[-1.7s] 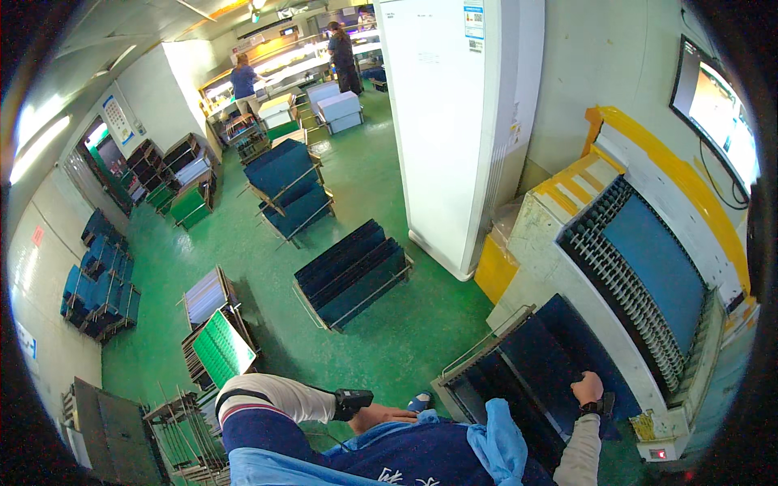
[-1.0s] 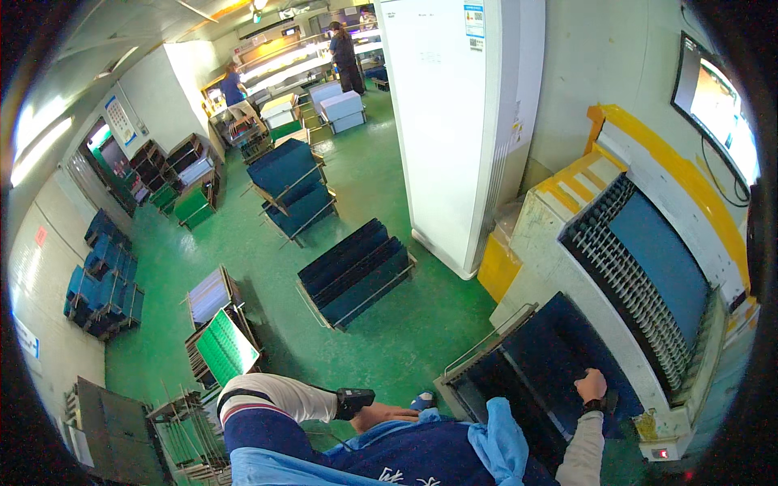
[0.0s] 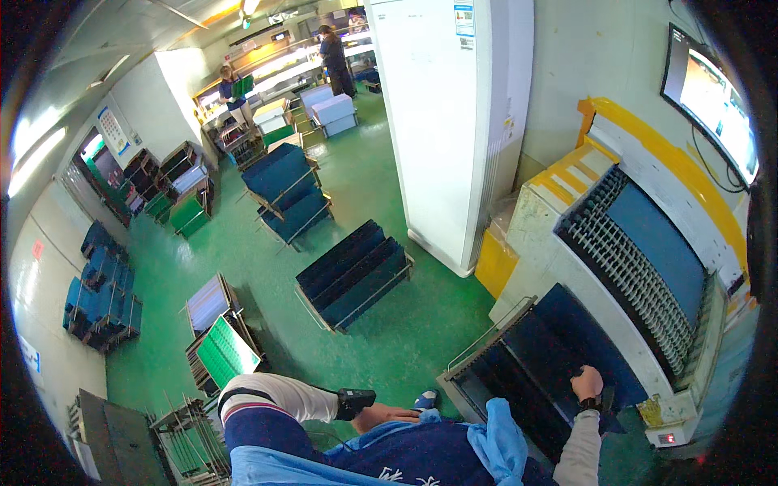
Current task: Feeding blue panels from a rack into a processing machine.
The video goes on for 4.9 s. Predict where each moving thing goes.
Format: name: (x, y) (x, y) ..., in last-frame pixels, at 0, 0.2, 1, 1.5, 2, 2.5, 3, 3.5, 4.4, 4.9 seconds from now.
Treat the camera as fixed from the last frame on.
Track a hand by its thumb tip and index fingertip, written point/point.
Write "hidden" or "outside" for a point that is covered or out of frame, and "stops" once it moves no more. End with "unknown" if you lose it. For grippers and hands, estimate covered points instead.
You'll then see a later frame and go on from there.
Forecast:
right hand: (577, 379)/(583, 369) (574, 379)/(583, 369) (577, 377)/(588, 364) (579, 374)/(590, 361) stops

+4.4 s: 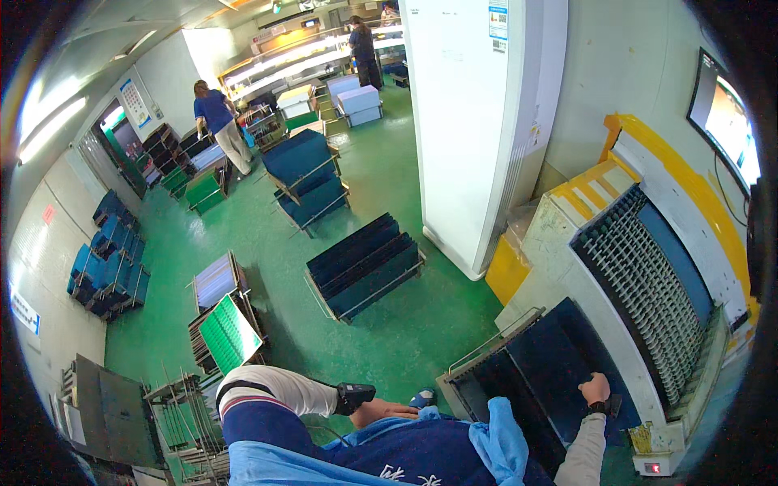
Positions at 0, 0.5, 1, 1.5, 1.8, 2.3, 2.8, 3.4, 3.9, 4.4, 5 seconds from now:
blue panel: (579, 364) (578, 364) (578, 364) (578, 364) (578, 364) (578, 363) (578, 364) (575, 363) (586, 377) (697, 354) (679, 304)

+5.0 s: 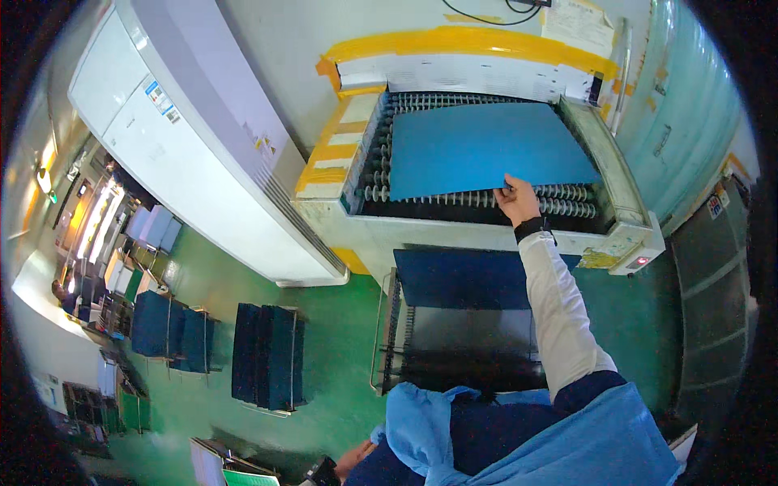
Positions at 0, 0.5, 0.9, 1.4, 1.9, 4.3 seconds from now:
blue panel: (486, 147) (482, 134) (486, 125) (496, 138) (516, 139) (516, 139)
blue panel: (474, 279) (474, 279) (474, 279) (474, 279) (475, 276) (491, 215)
right hand: (508, 176)/(509, 177) (480, 171)/(484, 169) (477, 175)/(481, 162) (482, 178)/(487, 167) (485, 260)/(484, 246) (514, 266)/(513, 264)

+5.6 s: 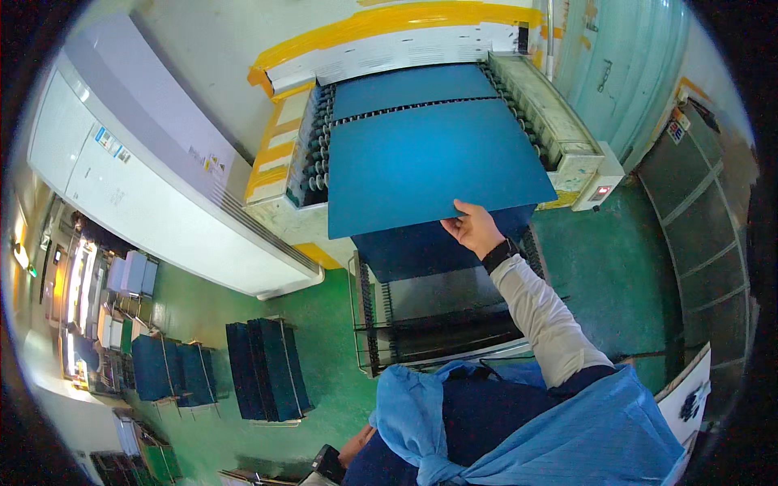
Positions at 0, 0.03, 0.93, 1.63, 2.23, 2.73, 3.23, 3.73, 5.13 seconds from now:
blue panel: (432, 162) (432, 161) (433, 155) (433, 148) (419, 143) stops
blue panel: (425, 253) (425, 253) (425, 253) (425, 253) (435, 241) (442, 256) (440, 270) (445, 288) (436, 291)
right hand: (458, 201)/(454, 203) (457, 201)/(454, 203) (454, 194)/(450, 195) (452, 188)/(450, 192) (447, 227)/(445, 215) (449, 250)/(453, 247) (452, 264)/(457, 258) (461, 288)/(463, 279) (467, 276)/(477, 266)

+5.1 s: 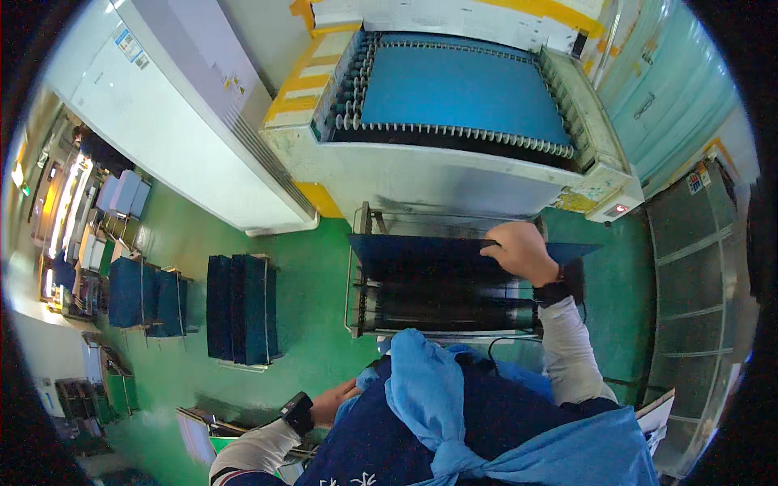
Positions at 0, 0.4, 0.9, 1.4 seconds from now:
blue panel: (462, 258) (508, 126) (472, 180) (475, 201)
left hand: (359, 420)/(368, 391) (357, 417)/(366, 388) (350, 412)/(360, 385) (344, 413)/(361, 381)
right hand: (485, 251)/(496, 244) (594, 191)/(601, 173) (535, 248)/(533, 247) (505, 268)/(503, 267)

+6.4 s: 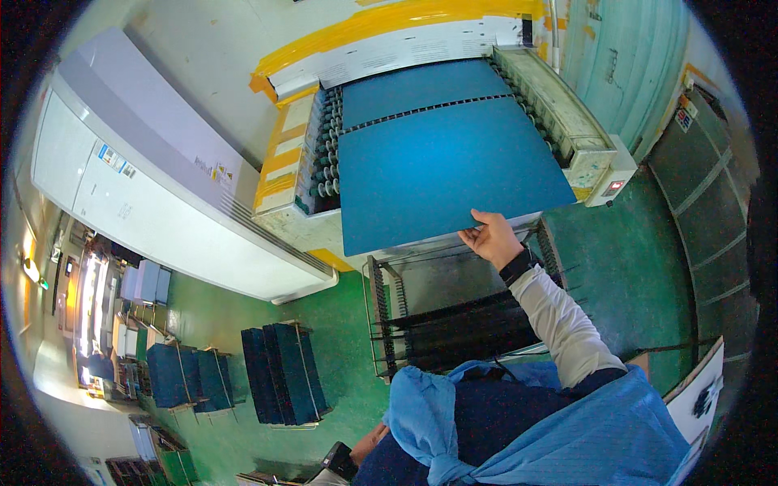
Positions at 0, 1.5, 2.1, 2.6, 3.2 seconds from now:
blue panel: (447, 170) (444, 159) (435, 152) stops
right hand: (474, 211)/(474, 215) (469, 196)/(470, 201) (455, 218)/(450, 225) (472, 310)/(473, 297) (475, 295)/(473, 287)

